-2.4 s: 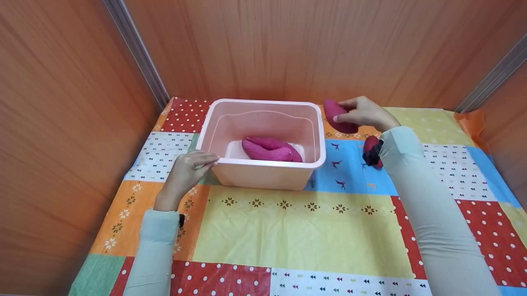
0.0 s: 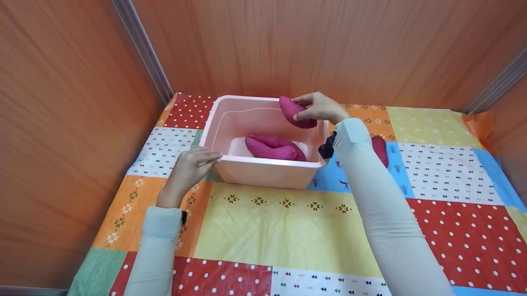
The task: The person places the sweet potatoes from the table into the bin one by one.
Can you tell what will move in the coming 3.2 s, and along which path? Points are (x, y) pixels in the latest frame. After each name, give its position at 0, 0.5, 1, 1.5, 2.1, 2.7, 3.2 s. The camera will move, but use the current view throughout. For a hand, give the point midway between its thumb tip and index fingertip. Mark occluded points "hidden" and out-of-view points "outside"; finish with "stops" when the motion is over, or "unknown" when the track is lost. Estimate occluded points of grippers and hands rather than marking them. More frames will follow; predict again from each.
magenta sweet potato: (296, 113) (293, 116) (294, 117) (294, 120) (294, 132) stops

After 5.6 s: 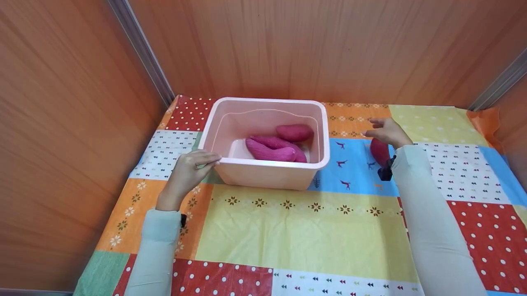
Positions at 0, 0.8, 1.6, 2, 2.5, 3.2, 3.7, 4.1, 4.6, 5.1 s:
dark red sweet potato: (380, 151) (380, 151) (380, 152) (379, 151) (379, 150) (379, 151) (380, 150) (378, 148) (373, 143) (368, 139)
right hand: (362, 127) (379, 136) (380, 147) (379, 147) (379, 148) (378, 150) (378, 148) (375, 145) (370, 141) (363, 137)

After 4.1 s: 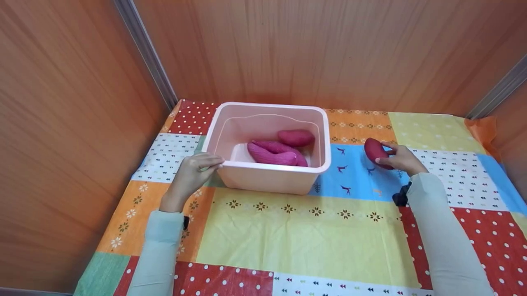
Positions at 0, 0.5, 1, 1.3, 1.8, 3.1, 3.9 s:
dark red sweet potato: (378, 154) (373, 149) (368, 145) (364, 142) (360, 136) (345, 124) (322, 118)
right hand: (375, 151) (370, 147) (364, 142) (361, 141) (358, 135) (342, 122) (319, 117)

